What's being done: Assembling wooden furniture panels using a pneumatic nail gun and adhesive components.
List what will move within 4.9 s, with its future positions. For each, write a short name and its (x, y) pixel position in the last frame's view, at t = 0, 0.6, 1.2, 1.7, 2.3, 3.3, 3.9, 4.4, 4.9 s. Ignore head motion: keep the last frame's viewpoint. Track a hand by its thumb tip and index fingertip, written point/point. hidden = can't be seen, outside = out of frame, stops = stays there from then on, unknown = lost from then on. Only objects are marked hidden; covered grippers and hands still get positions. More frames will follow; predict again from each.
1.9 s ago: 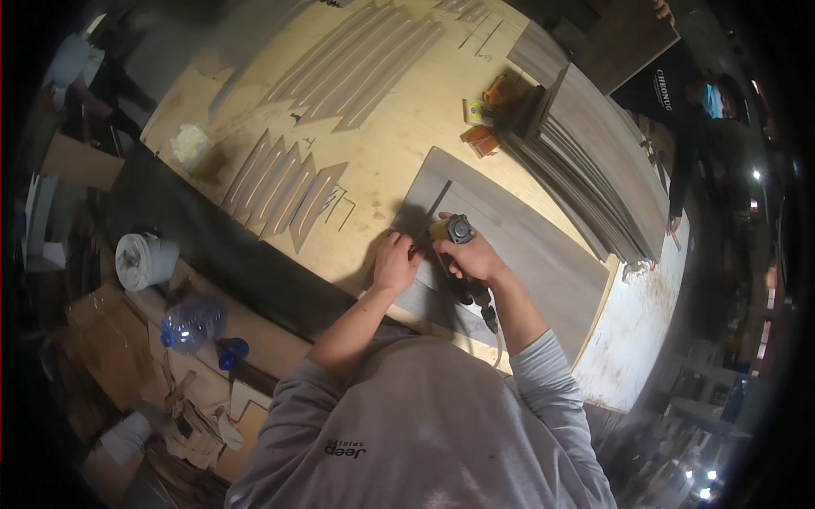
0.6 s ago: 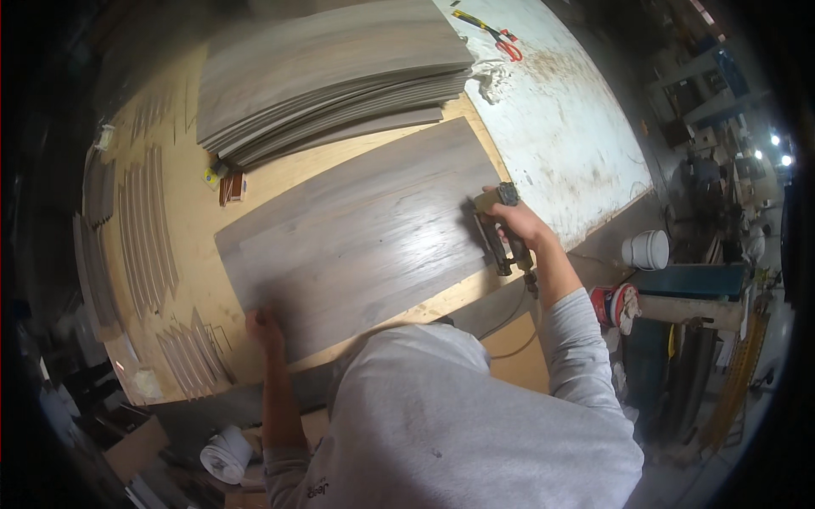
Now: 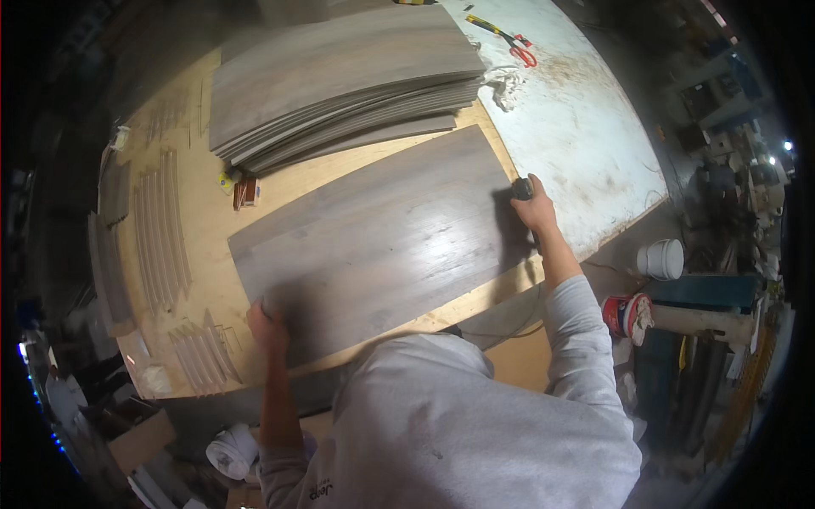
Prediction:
yellow pneumatic nail gun: (523, 201) (479, 256) (389, 256) (395, 258) (440, 324) (466, 312) (542, 216) (532, 218) (532, 218)
grey door panel with finished frame: (388, 271) (378, 274) (379, 293) (376, 289) (376, 287) (377, 287) (388, 277) (371, 263) (376, 294)
left hand: (275, 304)/(265, 299) (363, 247)/(350, 234) (371, 267)/(363, 254) (370, 260)/(360, 250) (399, 323)/(386, 283) (355, 317)/(339, 293) (283, 324)/(270, 318) (262, 294)/(264, 300) (240, 339)/(251, 336)
right hand: (512, 201)/(531, 175) (472, 262)/(475, 226) (387, 270)/(380, 239) (391, 273)/(389, 239) (432, 339)/(434, 299) (458, 316)/(462, 278) (509, 223)/(515, 190) (464, 210)/(475, 197) (538, 224)/(529, 225)

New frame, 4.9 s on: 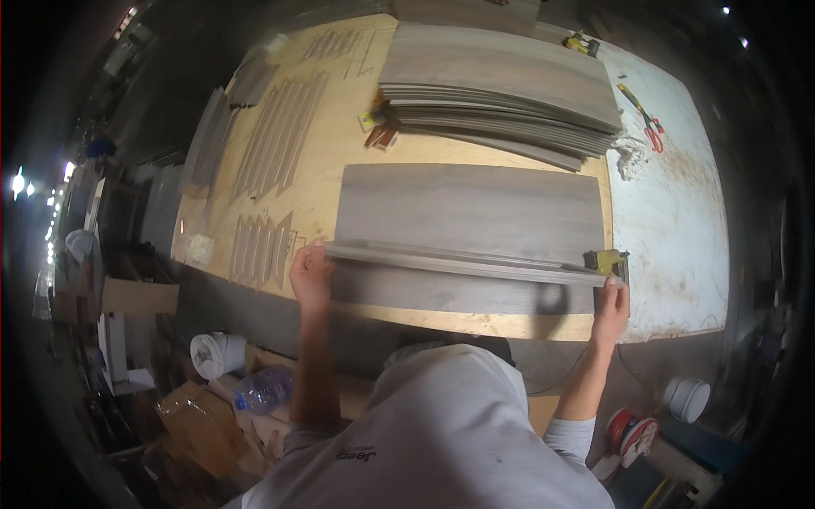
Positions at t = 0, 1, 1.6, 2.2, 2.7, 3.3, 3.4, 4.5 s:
grey door panel with finished frame: (461, 263) (456, 322) (641, 326) (677, 276) (677, 253) (675, 246) stops
plain grey wood panel: hidden hidden hidden hidden (516, 76) (497, 90) (495, 93) (450, 257)
left hand: (314, 243)/(325, 247) (331, 308)/(337, 299) (605, 279)/(604, 285) (604, 315)/(603, 321) (501, 251)/(491, 238) (466, 124)/(467, 102) (466, 135)/(470, 114) (371, 277)/(352, 262)
right hand: (613, 281)/(605, 281) (561, 344)/(549, 338) (647, 413)/(642, 399) (681, 346)/(676, 339) (645, 341)/(659, 341) (553, 304)/(569, 293) (553, 286)/(560, 276) (558, 281)/(569, 267)

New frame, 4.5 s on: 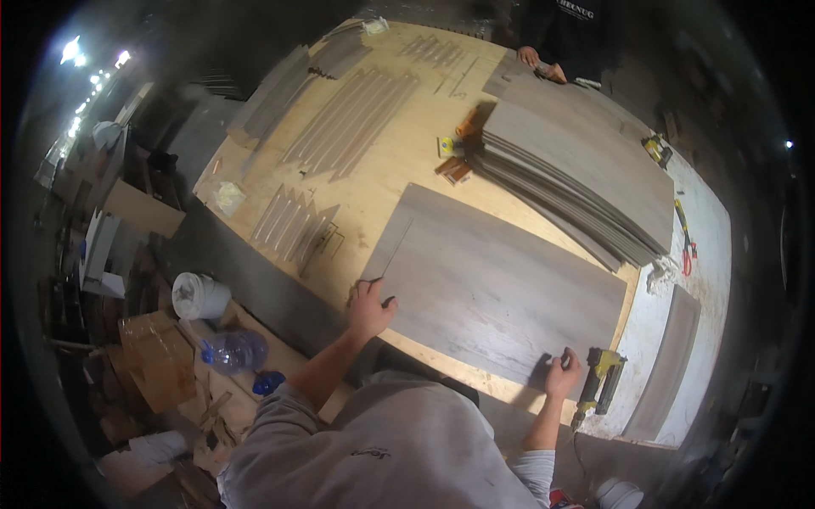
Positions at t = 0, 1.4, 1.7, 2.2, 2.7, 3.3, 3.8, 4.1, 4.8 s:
long mitred grey trim strip: hidden (411, 223) (474, 292) (516, 288) (516, 282) (512, 278) (495, 269) (497, 265) (495, 273)
left hand: (393, 299)/(379, 278) (397, 270)/(405, 246) (429, 284)/(450, 262) (461, 283)/(473, 260) (459, 272)/(472, 253) (456, 266)/(462, 243) (408, 235)/(398, 222) (411, 234)/(403, 220) (336, 192)/(327, 169)
right hand: (557, 360)/(572, 351) (442, 290)/(455, 281) (501, 327)/(520, 304) (570, 314)/(579, 310) (571, 310)/(579, 308) (576, 310)/(581, 308) (583, 312)/(586, 309) (585, 312)/(588, 309) (552, 343)/(566, 338)

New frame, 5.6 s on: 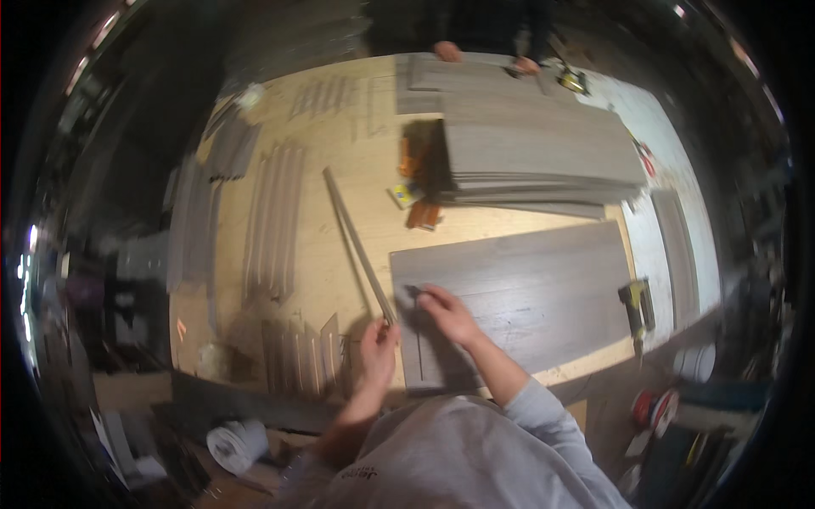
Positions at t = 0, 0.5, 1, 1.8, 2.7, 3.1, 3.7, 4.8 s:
long mitred grey trim strip: (358, 246) (454, 288) (493, 312) (363, 243) stops
short mitred grey trim strip: hidden hidden hidden (334, 350) (422, 347) (591, 314) (594, 284) (593, 279)
left hand: (397, 326)/(390, 317) (454, 374)/(454, 360) (478, 346)/(473, 318) (391, 329)/(367, 310) (400, 303)/(400, 303) (520, 312)/(515, 313) (558, 282)/(559, 261) (569, 283)/(569, 264)
right hand: (425, 298)/(426, 287) (472, 340)/(475, 315) (519, 351)/(508, 334) (428, 298)/(423, 293) (450, 360)/(438, 338) (567, 342)/(581, 305) (587, 301)/(597, 285) (583, 282)/(594, 272)

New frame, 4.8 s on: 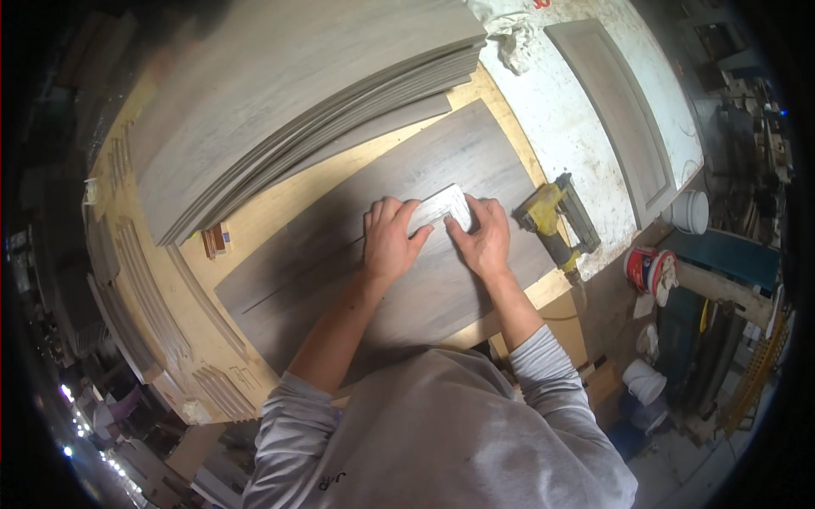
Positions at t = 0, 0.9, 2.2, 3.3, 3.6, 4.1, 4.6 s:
long mitred grey trim strip: (204, 303) (204, 303) (204, 327) (411, 363) (419, 341) stops
short mitred grey trim strip: (462, 216) (472, 215) (478, 247) stops
left hand: (427, 230)/(418, 203) (327, 281)/(310, 261) (273, 382)/(259, 356) (362, 363)/(362, 340) (373, 350)/(367, 327) stops
right hand: (451, 221)/(468, 197) (459, 223)/(476, 198) (276, 374)/(272, 342) (467, 308)/(460, 311) (480, 284)/(476, 296) (481, 280)/(475, 292) (487, 282)/(490, 286)

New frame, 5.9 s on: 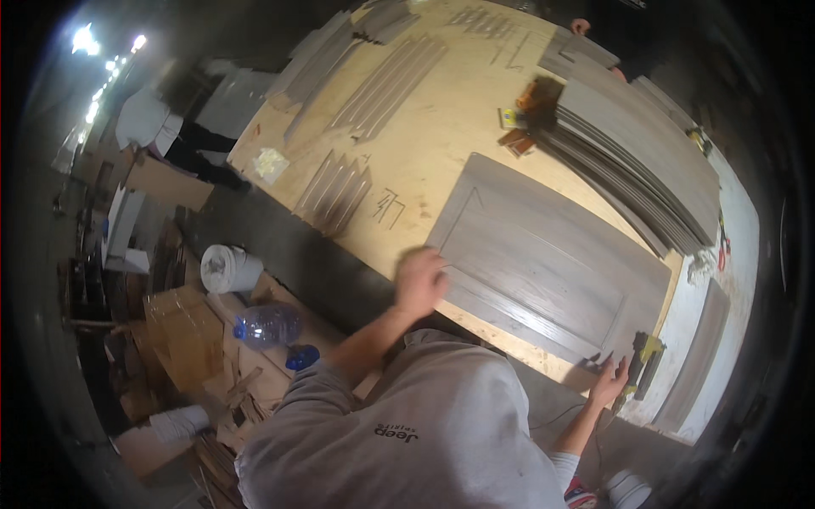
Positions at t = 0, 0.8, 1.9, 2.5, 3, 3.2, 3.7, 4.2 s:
short mitred grey trim strip: (353, 200) (398, 223) (460, 218) (466, 220) (466, 220) (467, 222) (465, 229) (463, 230)
left hand: (440, 278)/(440, 263) (397, 277)/(402, 273) (453, 256)/(441, 237) (461, 257)/(449, 236) (463, 257)/(450, 237) (463, 258)/(450, 234) (439, 286)/(446, 258) (442, 285)/(446, 253)
right hand: (609, 359)/(623, 355) (424, 246)/(427, 242) (496, 218)/(501, 194) (490, 218)/(495, 201) (484, 212)/(492, 199) (482, 212)/(491, 200) (482, 209)/(490, 197) (489, 214)/(502, 200)

